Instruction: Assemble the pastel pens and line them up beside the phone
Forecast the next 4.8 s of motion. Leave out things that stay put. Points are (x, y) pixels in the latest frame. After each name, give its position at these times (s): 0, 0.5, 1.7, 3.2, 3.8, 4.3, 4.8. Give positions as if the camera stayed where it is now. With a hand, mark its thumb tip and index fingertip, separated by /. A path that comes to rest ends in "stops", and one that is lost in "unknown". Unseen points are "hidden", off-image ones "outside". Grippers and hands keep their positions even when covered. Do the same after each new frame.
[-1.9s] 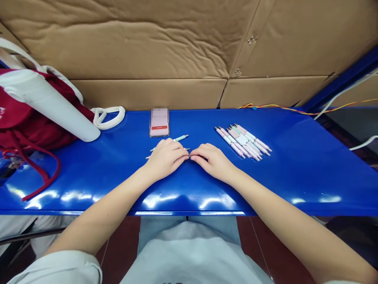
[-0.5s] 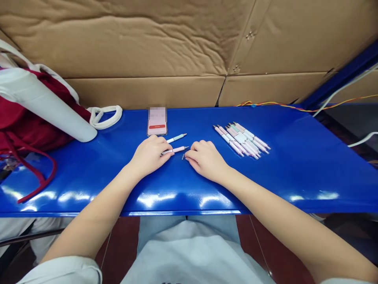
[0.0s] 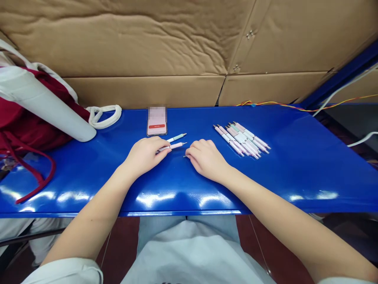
pink and white pen: (168, 148) (170, 150) (170, 151) (176, 154) stops
left hand: (169, 149)/(170, 148) (171, 152)/(173, 150) (172, 152)/(174, 150) (176, 156)/(179, 155) stops
right hand: (190, 154)/(189, 156) (198, 148)/(195, 150) (205, 158)/(194, 155) (193, 153)/(192, 155) (192, 155)/(191, 154) (193, 154)/(193, 157) (193, 153)/(192, 158)

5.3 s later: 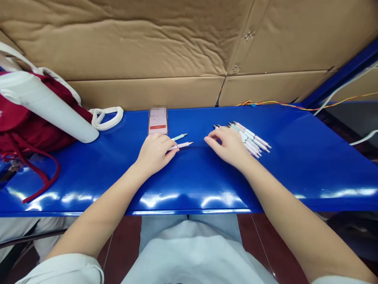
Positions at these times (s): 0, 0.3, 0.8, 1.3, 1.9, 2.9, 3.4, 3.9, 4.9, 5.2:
pink and white pen: (175, 147) (167, 146) (169, 143) stops
pink and white pen: (225, 137) (223, 136) (221, 138) (196, 154) (179, 155) stops
left hand: (178, 149)/(175, 147) (175, 145)/(171, 138) (169, 144)/(166, 143) (186, 153)/(181, 148) (182, 157)/(180, 153) (183, 158)/(183, 156) (182, 158)/(182, 156) (182, 159)/(182, 157) (183, 158)/(183, 157) (180, 156)/(182, 155)
right hand: (206, 138)/(208, 141) (223, 135)/(229, 137) (221, 139)/(224, 141) (198, 148)/(202, 140) (196, 150)/(197, 159) (194, 157)/(196, 158) (193, 157)/(193, 158) (196, 156)/(194, 159) (196, 156)/(194, 158) (198, 156)/(197, 156)

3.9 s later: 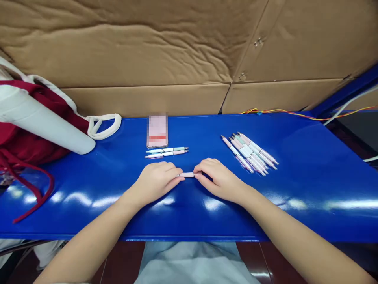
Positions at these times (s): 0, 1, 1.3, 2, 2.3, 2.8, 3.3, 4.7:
pink and white pen: (179, 175) (179, 176) (177, 174) (171, 170) (165, 167) (165, 167) (171, 167) (176, 172)
left hand: (182, 178)/(182, 174) (182, 177)/(183, 174) (179, 175)/(181, 171) (176, 170)/(177, 164) (190, 175)/(189, 170) (187, 174)/(188, 173) (172, 169)/(173, 162) (174, 172)/(178, 170)
right hand: (196, 176)/(194, 178) (196, 175)/(194, 176) (199, 175)/(197, 175) (198, 171)/(196, 171) (194, 173)/(191, 173) (198, 175)/(196, 176) (189, 182)/(189, 176) (201, 169)/(196, 164)

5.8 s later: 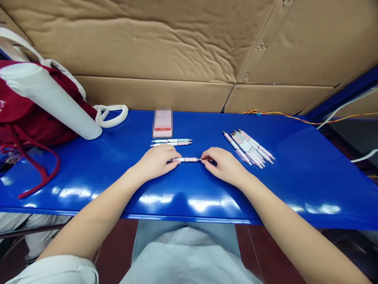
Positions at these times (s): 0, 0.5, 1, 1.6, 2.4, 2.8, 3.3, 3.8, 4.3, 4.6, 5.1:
pink and white pen: (182, 159) (183, 161) (183, 160) (184, 159) (185, 159) (186, 159) (186, 158) (172, 149) stops
lilac and white pen: (237, 148) (237, 148) (237, 148) (237, 148) (237, 148) (237, 148) (237, 148) (235, 144) (203, 157) (191, 158) (185, 161)
left hand: (179, 160)/(182, 159) (181, 161)/(183, 160) (180, 161)/(183, 161) (182, 159)/(185, 159) (182, 160)/(184, 159) (182, 160)/(184, 159) (183, 159)/(184, 159) (171, 150)/(172, 146) (196, 172)/(194, 157) (185, 161)/(189, 158) (187, 162)/(185, 165)
right hand: (204, 161)/(202, 162) (202, 162)/(201, 163) (203, 159)/(201, 163) (200, 163)/(200, 160) (201, 160)/(200, 161) (201, 160)/(200, 162) (201, 159)/(200, 164) (231, 146)/(236, 146) (199, 159)/(201, 158) (206, 151)/(211, 164) (200, 161)/(203, 168)

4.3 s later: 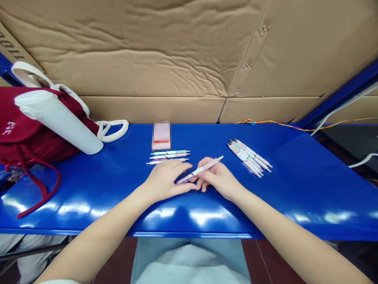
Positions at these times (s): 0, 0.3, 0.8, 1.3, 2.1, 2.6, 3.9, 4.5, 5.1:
lilac and white pen: (200, 170) (188, 170) (183, 174) (183, 174) (182, 174) (176, 170) (170, 167) (170, 167) (175, 167)
left hand: (194, 184)/(192, 169) (183, 173)/(187, 170) (185, 175)/(184, 177) (184, 175)/(182, 178) (183, 174)/(186, 174) (179, 169)/(178, 169) (191, 174)/(191, 171) (190, 176)/(190, 176) (177, 168)/(175, 166)
right hand: (196, 172)/(199, 170) (203, 163)/(209, 176) (198, 172)/(201, 179) (197, 176)/(198, 174) (201, 174)/(201, 175) (206, 167)/(207, 168) (198, 172)/(196, 173) (204, 172)/(199, 172) (195, 178)/(194, 180)

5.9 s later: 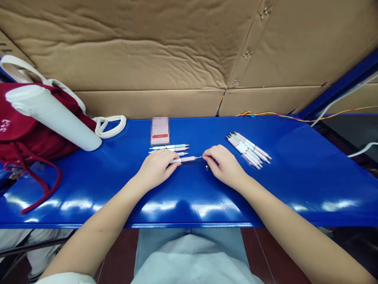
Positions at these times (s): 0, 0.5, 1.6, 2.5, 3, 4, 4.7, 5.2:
left hand: (179, 163)/(180, 159) (181, 164)/(181, 162) (177, 160)/(176, 158) (180, 165)/(181, 162) (181, 166)/(182, 164) stops
right hand: (206, 157)/(203, 160) (203, 158)/(200, 162) (201, 186)/(198, 175) (204, 162)/(203, 163) (200, 165)/(199, 165) (200, 167)/(198, 165) (197, 169)/(196, 165) (199, 165)/(198, 167)

